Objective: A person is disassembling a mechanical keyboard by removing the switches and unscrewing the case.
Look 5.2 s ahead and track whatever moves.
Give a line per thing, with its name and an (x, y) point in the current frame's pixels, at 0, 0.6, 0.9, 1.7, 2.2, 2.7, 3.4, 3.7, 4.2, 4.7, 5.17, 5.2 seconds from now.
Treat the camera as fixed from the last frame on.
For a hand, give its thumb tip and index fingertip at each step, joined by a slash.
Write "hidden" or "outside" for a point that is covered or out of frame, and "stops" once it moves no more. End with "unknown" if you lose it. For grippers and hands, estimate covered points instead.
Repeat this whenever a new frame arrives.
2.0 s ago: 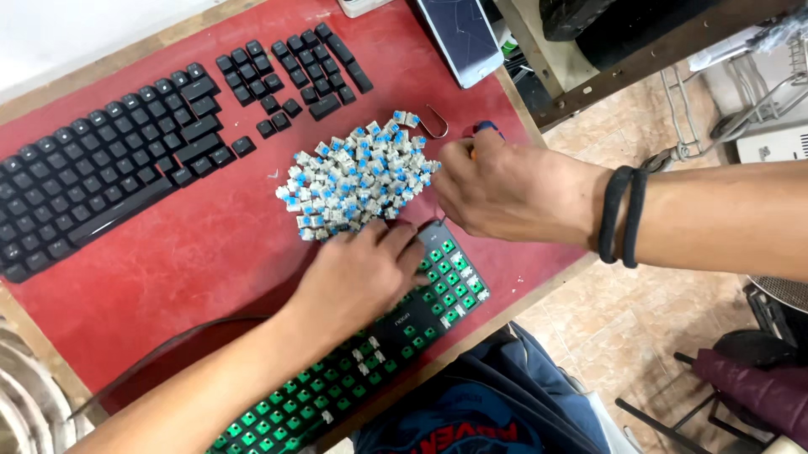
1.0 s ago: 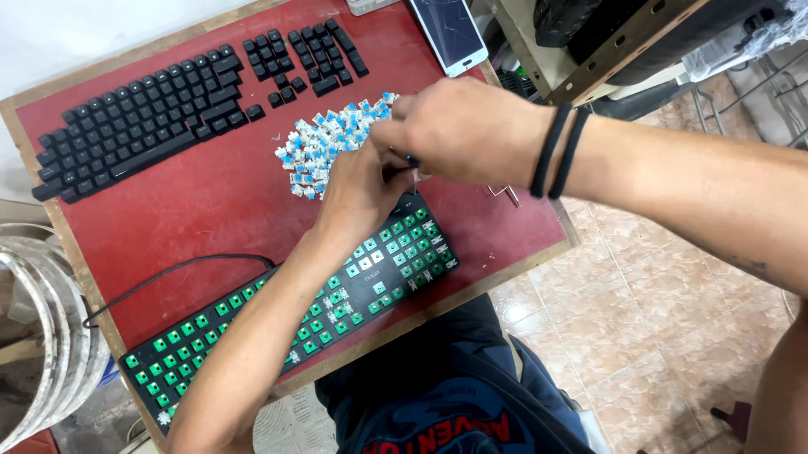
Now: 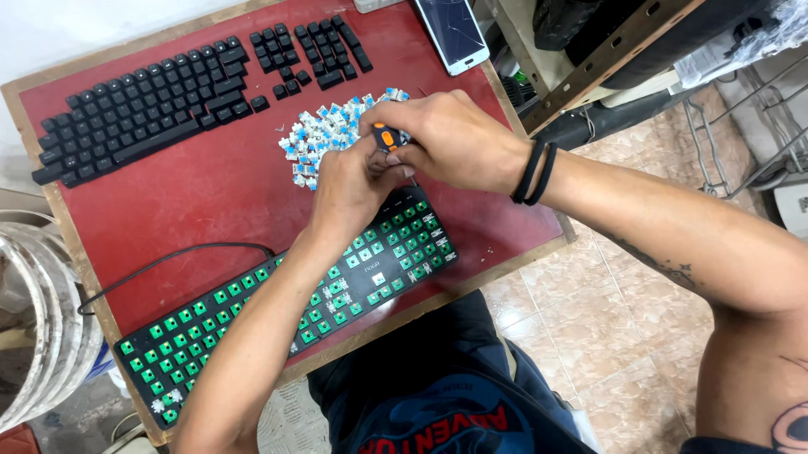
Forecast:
navy and orange screwdriver: (391, 143) (394, 199) (407, 192) (440, 174) (404, 124) (425, 137) (454, 155) (440, 149) (389, 146) (501, 137) (540, 172) (541, 172)
left hand: (404, 167)/(390, 159) (398, 184)/(385, 188) (393, 182)/(385, 188) (428, 176)/(439, 176) (414, 173)/(426, 175) (407, 179)/(418, 176) (421, 177)/(425, 172) (424, 174)/(428, 166) (404, 175)/(388, 179) (397, 173)/(404, 179) (416, 170)/(403, 172) (415, 170)/(401, 172)
right hand: (392, 155)/(368, 126) (401, 201)/(377, 195) (376, 200)/(394, 176) (465, 172)/(473, 179) (398, 147)/(390, 154) (392, 163)/(398, 152) (443, 176)/(456, 148) (445, 145)/(448, 136) (393, 178)/(406, 181) (544, 121)/(522, 130) (568, 166)/(564, 171) (569, 168)/(564, 172)

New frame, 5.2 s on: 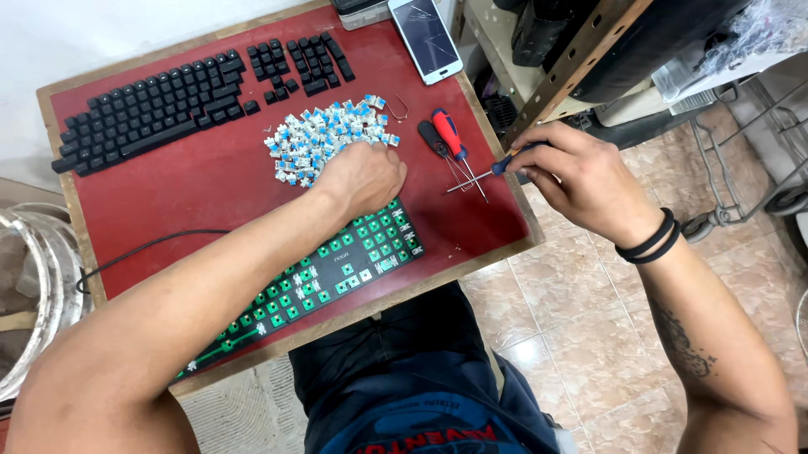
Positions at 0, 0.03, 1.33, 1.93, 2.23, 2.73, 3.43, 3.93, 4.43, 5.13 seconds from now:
navy and orange screwdriver: (494, 170) (495, 171) (495, 180) (456, 165) (422, 168) (415, 176) (407, 193) (418, 168) (382, 151) (341, 146)
left hand: (394, 174)/(383, 177) (393, 174)/(382, 177) (388, 179)/(376, 180) (372, 208)/(369, 197) (371, 210)/(374, 200) (369, 205)/(379, 195) (364, 205)/(377, 197) (367, 206)/(383, 199) (371, 211)/(382, 201) (351, 158)/(331, 113)
right hand: (520, 165)/(515, 169) (521, 167)/(516, 170) (519, 178)/(515, 178) (460, 166)/(463, 149) (424, 159)/(431, 159) (415, 164)/(428, 167) (403, 193)/(418, 190) (417, 170)/(427, 163) (384, 146)/(385, 149) (360, 170)/(352, 145)

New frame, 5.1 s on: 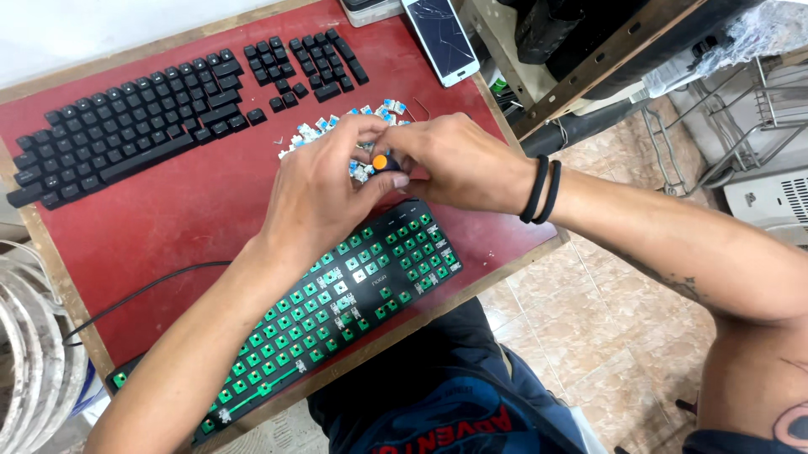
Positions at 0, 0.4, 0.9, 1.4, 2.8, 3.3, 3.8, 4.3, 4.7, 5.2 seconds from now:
navy and orange screwdriver: (388, 164) (397, 177) hidden hidden (475, 201) (542, 180) (490, 218) (477, 222) (474, 224) (456, 151)
left hand: (402, 177)/(383, 131) (371, 173)/(398, 182) (430, 196)/(423, 215) (500, 187)/(461, 161) (414, 209)/(407, 209) (396, 219)/(405, 215) (388, 230)/(409, 221) (390, 237)/(412, 223) stops
right hand: (402, 187)/(397, 162) (407, 188)/(398, 167) (439, 218)/(471, 208) (480, 182)/(501, 188) (449, 196)/(481, 189) (520, 179)/(528, 170) (495, 230)/(479, 213) (475, 232)/(462, 214) (505, 234)/(472, 216) (470, 156)/(449, 156)

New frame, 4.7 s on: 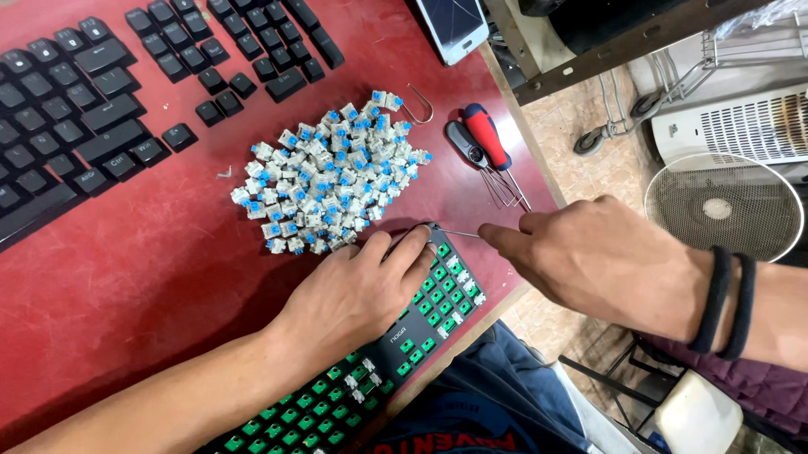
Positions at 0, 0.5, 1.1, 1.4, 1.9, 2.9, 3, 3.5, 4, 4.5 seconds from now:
navy and orange screwdriver: (492, 240) (488, 170) (500, 250) (499, 249) (498, 246) (443, 219) (469, 185) (502, 243) (491, 249) (496, 243)
left hand: (406, 276)/(426, 247) (404, 276)/(423, 250) (408, 271)/(428, 244) (409, 271)/(430, 239) (411, 269)/(429, 239) (404, 266)/(429, 246) (406, 271)/(428, 240) (401, 266)/(427, 238) (400, 264)/(426, 238) (396, 259)/(421, 244)
right hand: (533, 254)/(488, 229) (510, 179)/(478, 176) (505, 266)/(493, 246) (500, 262)/(498, 249) (499, 263)/(499, 247) (475, 215)/(458, 222) (485, 208)/(470, 201) (503, 250)/(489, 239) (493, 259)/(473, 241) (498, 252)/(477, 234)

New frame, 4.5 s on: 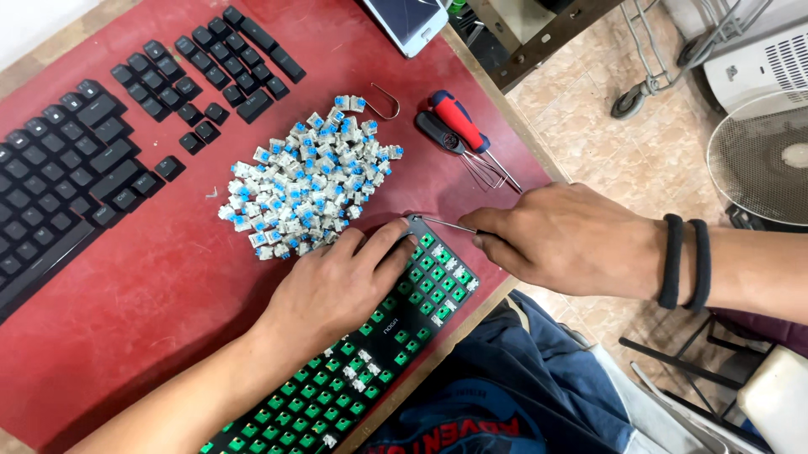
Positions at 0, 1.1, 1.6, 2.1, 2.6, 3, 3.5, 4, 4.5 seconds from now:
navy and orange screwdriver: (480, 233) (511, 199) (493, 196) (441, 118) (502, 193) (528, 299) (502, 291) (497, 294) (501, 283)
black keyboard base with green switch sockets: (308, 376) (308, 376) (308, 376) (308, 376) (308, 376) (283, 393) stops
left hand: (380, 260)/(403, 242) (414, 191)/(399, 196) (469, 197)/(454, 216) (347, 302)/(345, 283) (405, 339)/(395, 311) (419, 318)/(437, 279) (421, 327)/(443, 281) stops
right hand: (479, 242)/(462, 226) (516, 211)/(496, 198) (471, 212)/(467, 198) (451, 133)/(449, 118) (506, 211)/(481, 186) (544, 313)/(509, 292) (532, 313)/(486, 276) (528, 319)/(486, 281) (553, 291)/(483, 271)

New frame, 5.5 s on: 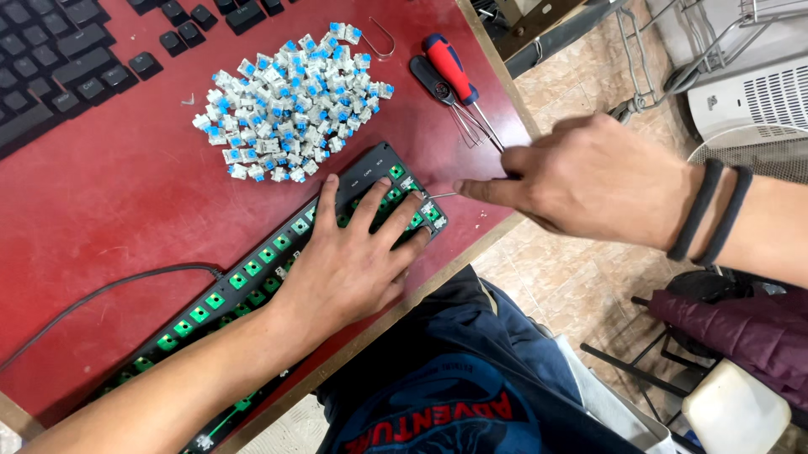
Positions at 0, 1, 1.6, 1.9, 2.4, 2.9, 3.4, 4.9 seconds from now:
navy and orange screwdriver: (472, 192) (479, 248) (520, 191) (504, 198) (497, 208) (424, 301) (448, 275) (482, 240)
black keyboard base with green switch sockets: (259, 322) (260, 314) (265, 318) (269, 316) (313, 340) (312, 332) (260, 306) (259, 298)
left hand: (402, 282)/(429, 228) (396, 274)/(440, 214) (410, 208)/(426, 201) (433, 218)/(427, 206) (425, 216)/(425, 203) (445, 209)/(436, 197) stops
right hand: (528, 183)/(448, 178) (495, 267)/(460, 234) (502, 223)/(514, 212) (488, 221)/(497, 213) (488, 226)/(488, 217) (422, 326)/(419, 317) (452, 296)/(443, 289) (489, 243)/(472, 242)

